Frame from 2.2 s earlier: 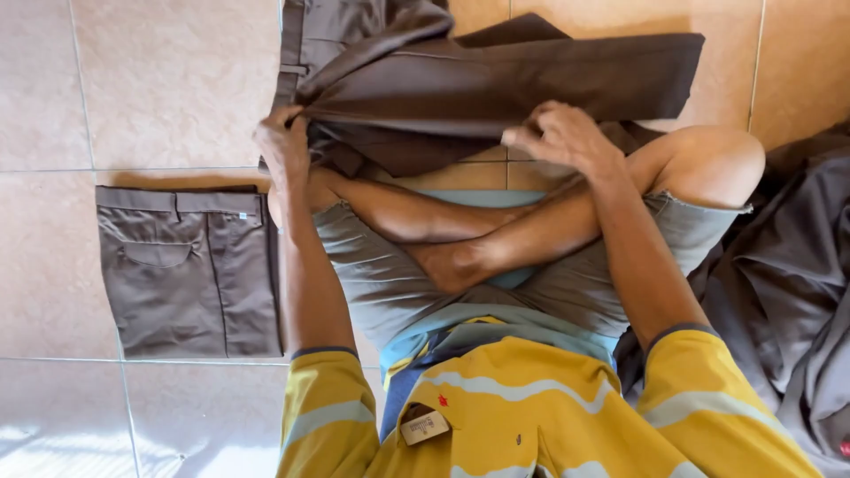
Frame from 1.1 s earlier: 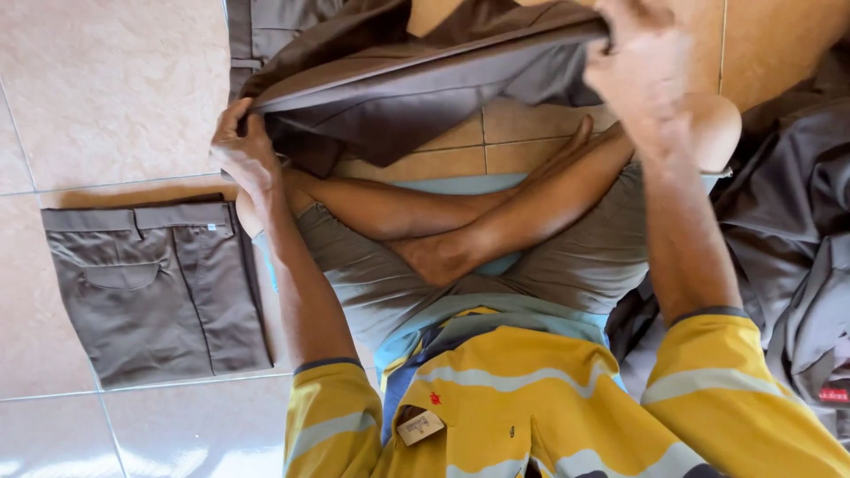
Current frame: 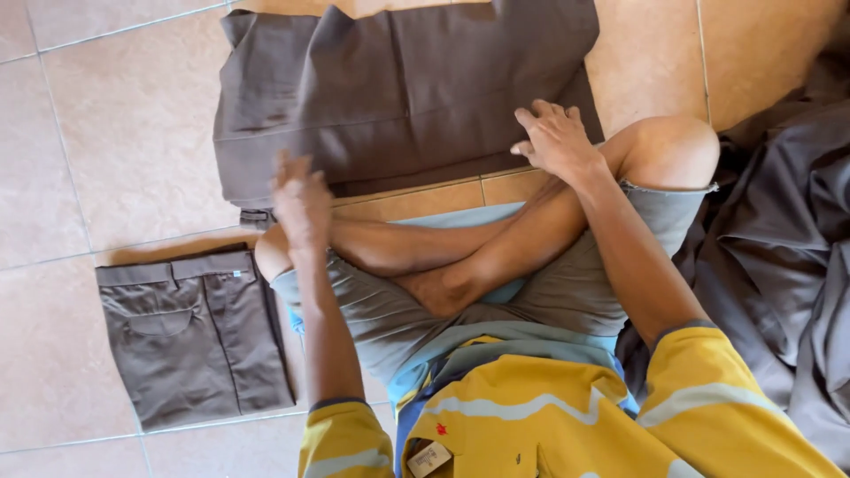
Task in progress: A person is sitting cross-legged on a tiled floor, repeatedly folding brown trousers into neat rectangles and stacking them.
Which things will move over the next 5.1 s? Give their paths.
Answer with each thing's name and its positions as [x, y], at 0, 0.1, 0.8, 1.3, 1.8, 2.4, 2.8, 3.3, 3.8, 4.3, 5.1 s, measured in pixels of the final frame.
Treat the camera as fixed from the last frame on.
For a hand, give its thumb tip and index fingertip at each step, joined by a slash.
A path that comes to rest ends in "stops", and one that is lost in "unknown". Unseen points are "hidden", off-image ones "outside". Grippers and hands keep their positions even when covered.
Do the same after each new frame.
brown trousers: [405, 100] [401, 103] [358, 102] [355, 113] [359, 106] [364, 99] [363, 95] [362, 99] stops
left hand: [317, 178]/[311, 162] [371, 162]/[362, 139] [349, 179]/[338, 158] [356, 172]/[348, 164] [347, 163]/[347, 164] [349, 160]/[349, 162] [347, 168]/[348, 165] [360, 163]/[339, 145] [367, 170]/[327, 141] [345, 148]/[329, 132] [341, 144]/[288, 156]
right hand: [524, 150]/[518, 120] [517, 148]/[513, 116] [513, 116]/[503, 102] [486, 116]/[495, 112] [490, 115]/[495, 105] [496, 97]/[493, 91] [520, 114]/[515, 108] [545, 80]/[554, 84] [529, 94]/[551, 84] [536, 78]/[552, 77] [548, 106]/[548, 103]

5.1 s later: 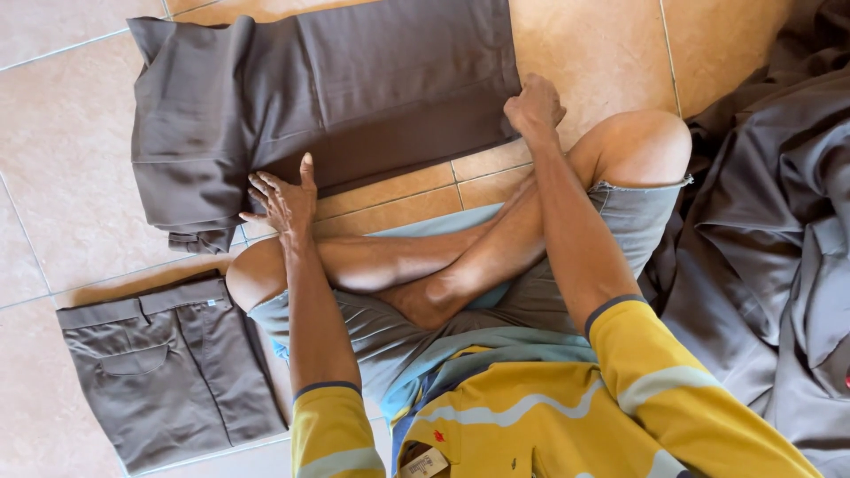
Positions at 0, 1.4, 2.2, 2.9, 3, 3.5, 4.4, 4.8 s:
brown trousers: [323, 113] [345, 124] [324, 120] [330, 112] [360, 100] [388, 97] [375, 108] [383, 107]
left hand: [311, 159]/[256, 175] [344, 190]/[344, 186] [360, 191]/[351, 176] [397, 191]/[384, 160] [438, 183]/[426, 147] [485, 171]/[476, 140] [465, 159]/[467, 155] [474, 166]/[477, 155]
right hand: [521, 103]/[521, 100] [536, 75]/[540, 82] [500, 61]/[499, 51] [488, 64]/[503, 63] [537, 40]/[551, 41] [528, 71]/[550, 43] [560, 65]/[564, 60] [558, 54]/[557, 54]

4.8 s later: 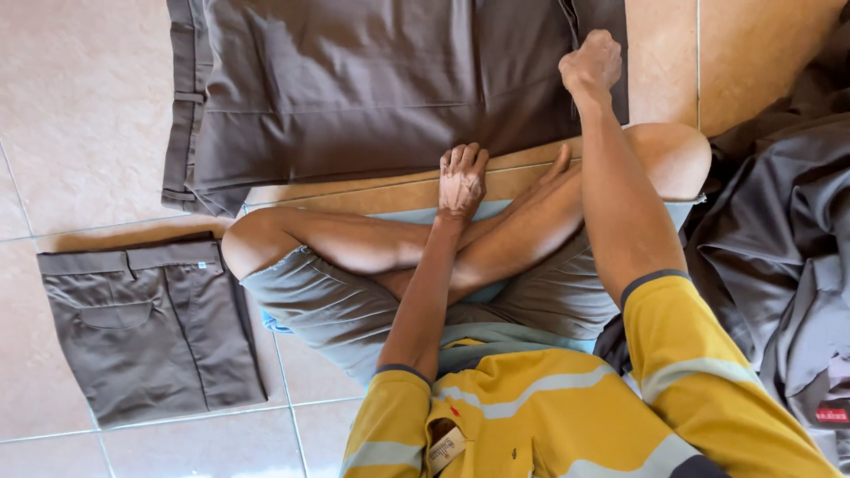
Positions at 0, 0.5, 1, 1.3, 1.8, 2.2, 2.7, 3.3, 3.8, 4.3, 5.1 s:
brown trousers: [396, 86] [335, 90] [335, 84] [406, 82] [407, 78] [395, 69] [390, 69] [355, 77] [360, 88] [369, 86] [330, 103]
left hand: [482, 161]/[486, 150] [484, 176]/[486, 161] [485, 169]/[487, 150] [496, 170]/[485, 168] [417, 109]/[397, 88] [400, 126]/[376, 81] [450, 93]/[431, 84] [347, 106]/[333, 106] [365, 104]/[354, 100] [381, 121]/[359, 103] [426, 146]/[432, 142]
right hand: [581, 57]/[580, 56] [382, 57]/[371, 62] [492, 67]/[500, 71] [619, 36]/[655, 14] [491, 140]/[518, 94] [460, 141]/[493, 88] [492, 83]/[499, 88] [541, 52]/[560, 69] [547, 65]/[575, 66] [571, 57]/[584, 56] [335, 83]/[351, 79]

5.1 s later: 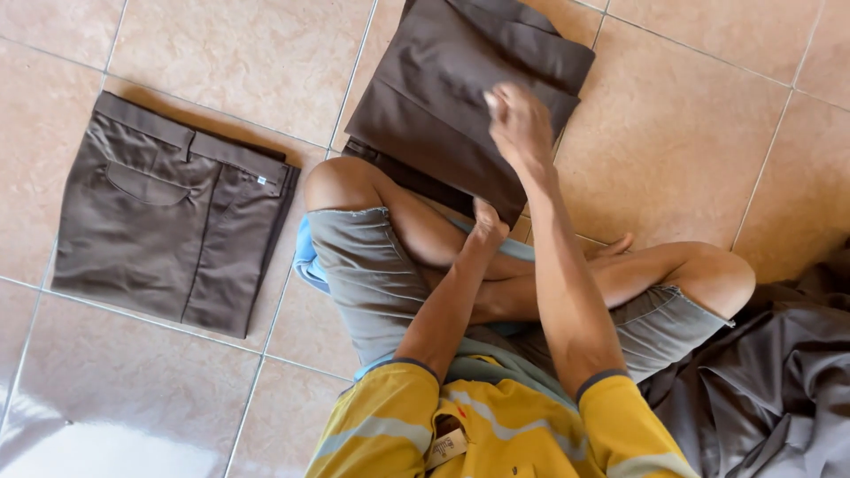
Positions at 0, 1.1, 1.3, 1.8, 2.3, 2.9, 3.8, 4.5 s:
brown trousers: [465, 106] [477, 96] [479, 95] [482, 92] [474, 90] [515, 93] [506, 97] hidden
left hand: [512, 181]/[514, 180] [522, 196]/[510, 159] [522, 196]/[511, 159] [524, 194]/[511, 157] [523, 199]/[509, 155] [413, 118]/[408, 127] [436, 130]/[423, 122] unknown
right hand: [499, 93]/[510, 97] [581, 116]/[577, 106] [589, 106]/[578, 99] [604, 76]/[604, 88] [534, 147]/[546, 148] [569, 155]/[605, 147] [569, 156]/[606, 148] [650, 48]/[613, 14]

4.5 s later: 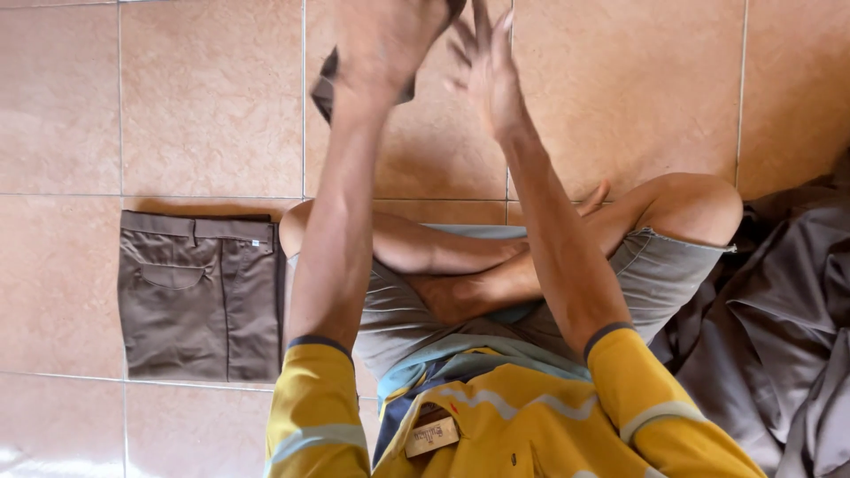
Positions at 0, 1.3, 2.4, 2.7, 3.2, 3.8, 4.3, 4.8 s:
right hand: [515, 25]/[478, 4] [541, 146]/[562, 146] [472, 173]/[503, 141] stops

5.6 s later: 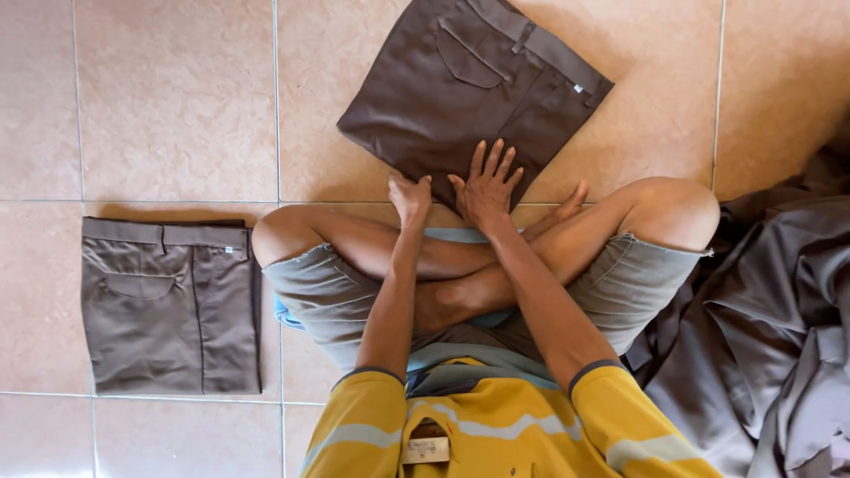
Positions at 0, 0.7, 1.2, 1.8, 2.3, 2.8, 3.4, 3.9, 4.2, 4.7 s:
brown trousers: [475, 96] [422, 98] [443, 116] [444, 119] [436, 126] [437, 130] [435, 115] [439, 109] stops
left hand: [427, 176]/[399, 172] [401, 162]/[359, 135] [409, 167]/[374, 131] [413, 139]/[379, 105] [413, 141]/[373, 110] [414, 136]/[374, 109] [371, 143]/[336, 134] [395, 151]/[364, 125] [371, 147]/[348, 150] [374, 145]/[349, 148]
right hand: [448, 178]/[482, 143] [508, 126]/[530, 125] [520, 168]/[537, 158] [480, 138]/[509, 114] [514, 136]/[527, 135] [485, 128]/[508, 100] [521, 121]/[540, 114] [500, 126]/[529, 102] [516, 128]/[536, 124] [527, 118]/[536, 125]

